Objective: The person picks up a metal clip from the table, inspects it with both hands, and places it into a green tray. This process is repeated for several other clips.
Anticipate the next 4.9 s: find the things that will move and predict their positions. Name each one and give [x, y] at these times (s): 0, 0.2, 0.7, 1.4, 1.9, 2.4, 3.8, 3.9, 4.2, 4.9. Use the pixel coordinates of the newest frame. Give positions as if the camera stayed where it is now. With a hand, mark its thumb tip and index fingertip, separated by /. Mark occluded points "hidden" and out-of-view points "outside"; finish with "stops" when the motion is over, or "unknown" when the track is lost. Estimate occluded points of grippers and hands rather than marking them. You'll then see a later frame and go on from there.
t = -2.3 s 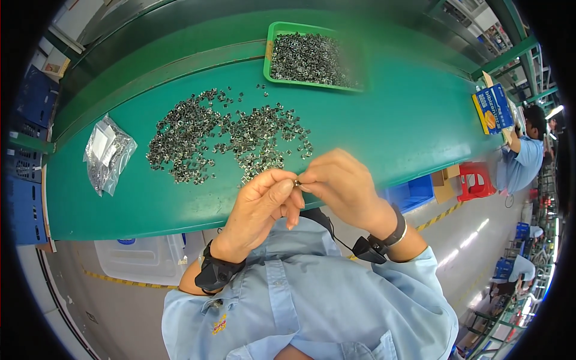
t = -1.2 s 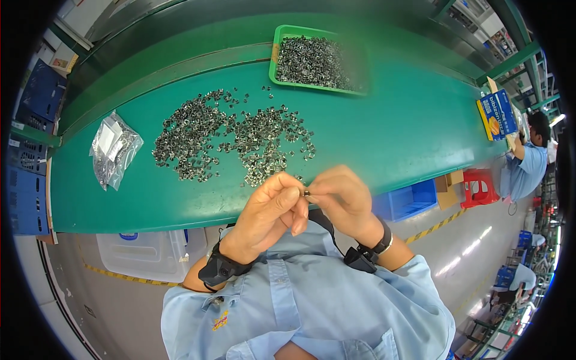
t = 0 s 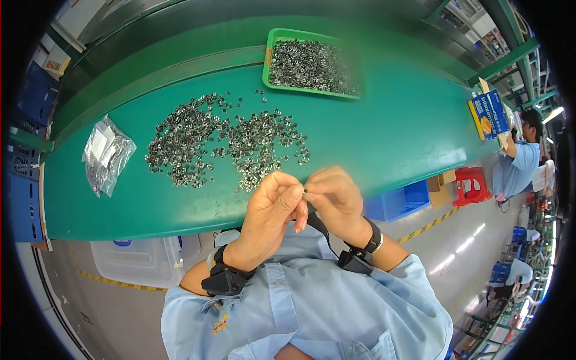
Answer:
small metal clip: [304, 189] [325, 111] hidden hidden hidden hidden hidden hidden hidden hidden
small metal clip: hidden hidden [306, 139] [294, 181] [296, 187] [303, 194] [310, 153] [317, 132] hidden hidden
left hand: [291, 184]/[299, 186] [278, 170]/[286, 168] [273, 179]/[281, 174] [282, 177]/[293, 181] [287, 184]/[292, 190] [291, 192]/[295, 195] [283, 179]/[291, 182] [280, 177]/[288, 178] [277, 179]/[286, 177] [287, 180]/[295, 178]
right hand: [305, 192]/[312, 188] [324, 119]/[329, 114] [314, 144]/[314, 134] [298, 188]/[300, 178] [302, 195]/[304, 187] [306, 201]/[309, 193] [316, 153]/[319, 149] [321, 135]/[324, 132] [332, 83]/[334, 79] [317, 165]/[321, 151]

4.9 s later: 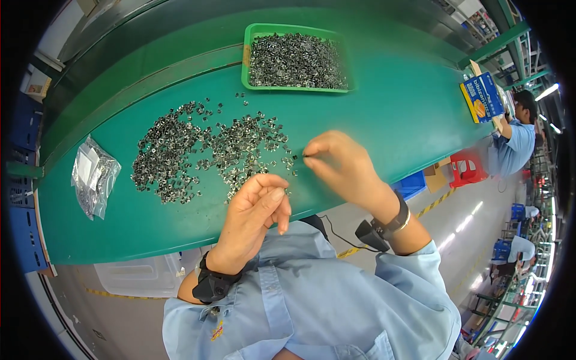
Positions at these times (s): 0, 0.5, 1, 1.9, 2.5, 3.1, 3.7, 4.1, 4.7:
small metal clip: [304, 156] [276, 199] [277, 199] [287, 204] [287, 212] [287, 196] hidden hidden hidden
small metal clip: hidden hidden hidden hidden hidden hidden [297, 156] [290, 186] [283, 200]
left hand: [276, 189]/[285, 185] [264, 197]/[278, 196] [264, 196]/[279, 196] [277, 202]/[281, 207] [275, 205]/[278, 210] [270, 195]/[282, 196] [258, 191]/[266, 184] [276, 191]/[282, 186] [270, 203]/[286, 199]
right hand: [307, 168]/[311, 154] [282, 206]/[282, 195] [287, 203]/[286, 196] [292, 207]/[294, 201] [289, 212]/[292, 209] [292, 197]/[297, 194] [308, 155]/[307, 144] [301, 190]/[300, 179] [286, 212]/[274, 194]

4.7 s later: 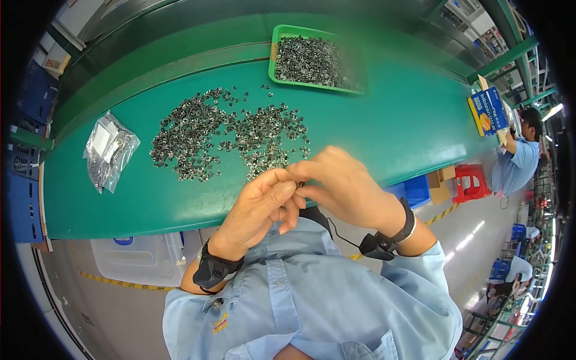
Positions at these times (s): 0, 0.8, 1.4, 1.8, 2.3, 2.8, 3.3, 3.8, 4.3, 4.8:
small metal clip: [300, 184] [297, 185] [306, 191] [310, 196] [307, 195] [312, 160] hidden hidden hidden hidden
small metal clip: hidden hidden hidden hidden hidden hidden [308, 138] [308, 162] [295, 178] [300, 183]
left hand: [289, 184]/[303, 183] [286, 180]/[295, 181] [300, 189]/[301, 193] [299, 189]/[305, 196] [299, 190]/[301, 194] [292, 174]/[299, 173] [278, 176]/[286, 169] [290, 173]/[297, 170] [283, 179]/[293, 182] [290, 180]/[296, 184]
right hand: [303, 194]/[295, 172] [305, 189]/[306, 180] [312, 195]/[314, 189] [315, 199]/[321, 193] [311, 199]/[315, 194] [317, 163]/[321, 159] [319, 138]/[316, 130] [315, 165]/[312, 158] [300, 185]/[298, 175] [305, 188]/[306, 179]

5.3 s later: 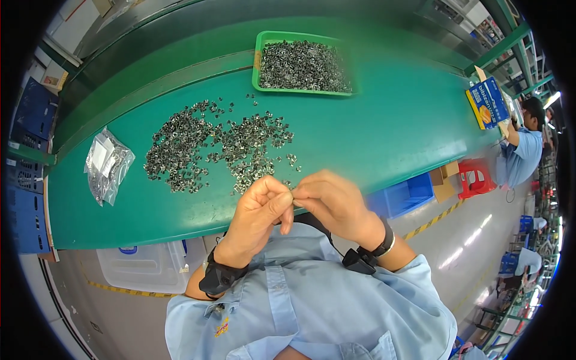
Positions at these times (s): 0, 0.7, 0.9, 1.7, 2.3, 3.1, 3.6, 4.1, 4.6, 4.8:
small metal clip: hidden hidden hidden [300, 169] [294, 185] [287, 191] [294, 199] [296, 199] [294, 198] hidden
left hand: [282, 195]/[287, 199] [283, 196]/[288, 199] [283, 190]/[288, 194] [267, 183]/[276, 179] [283, 187]/[289, 184] [277, 191]/[284, 194] [281, 195]/[285, 200] [283, 193]/[289, 200] [284, 192]/[287, 198] [271, 183]/[281, 184]
right hand: [298, 201]/[301, 193] [297, 205]/[300, 199] [297, 194]/[299, 187] [315, 161]/[320, 149] [302, 189]/[279, 155] [295, 197]/[294, 189] [297, 206]/[299, 198] [300, 202]/[303, 195] [296, 205]/[299, 197] [304, 135]/[308, 128]

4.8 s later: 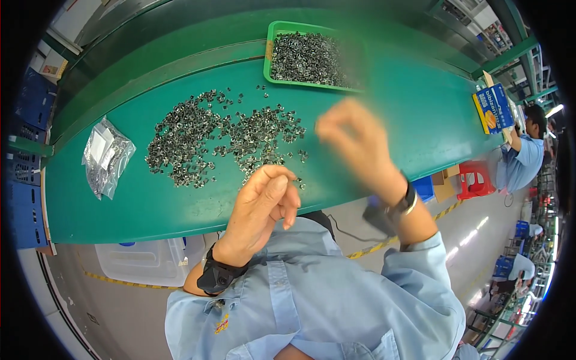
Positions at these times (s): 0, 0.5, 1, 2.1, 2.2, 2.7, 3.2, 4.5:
small metal clip: hidden hidden [307, 157] [299, 191] [299, 195] [302, 197] [304, 203] hidden
left hand: [284, 181]/[294, 182] [276, 183]/[286, 182] [280, 185]/[288, 183] [287, 187]/[295, 193] [289, 190]/[292, 198] [297, 193]/[297, 199] [293, 198]/[295, 202] [278, 184]/[290, 189]
right hand: [319, 132]/[323, 125] [320, 131]/[323, 124] [322, 153]/[323, 148] [303, 199]/[306, 190] [303, 199]/[306, 191] [307, 202]/[310, 196] [306, 207]/[310, 202] [339, 99]/[337, 97]

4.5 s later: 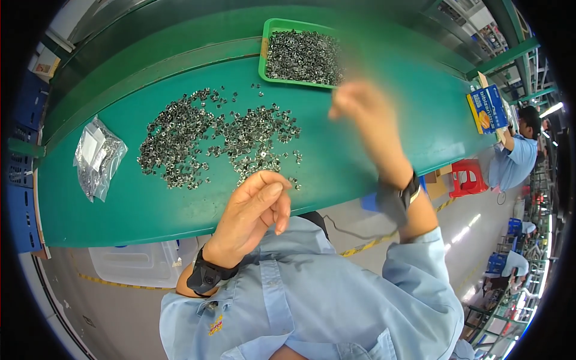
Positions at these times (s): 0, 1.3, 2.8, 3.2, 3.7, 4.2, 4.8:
small metal clip: [299, 160] hidden [303, 195] [305, 201] [304, 204] hidden hidden
left hand: [276, 184]/[288, 189] [293, 183]/[297, 181] [294, 193]/[294, 198] [292, 192]/[297, 195] [295, 198]/[296, 202] [285, 179]/[293, 182] [273, 181]/[282, 178]
right hand: [337, 99]/[335, 97] [314, 185]/[280, 155] [309, 200]/[311, 194] [309, 204]/[313, 197] [304, 206]/[309, 201] [324, 154]/[326, 149] [308, 153]/[315, 146]

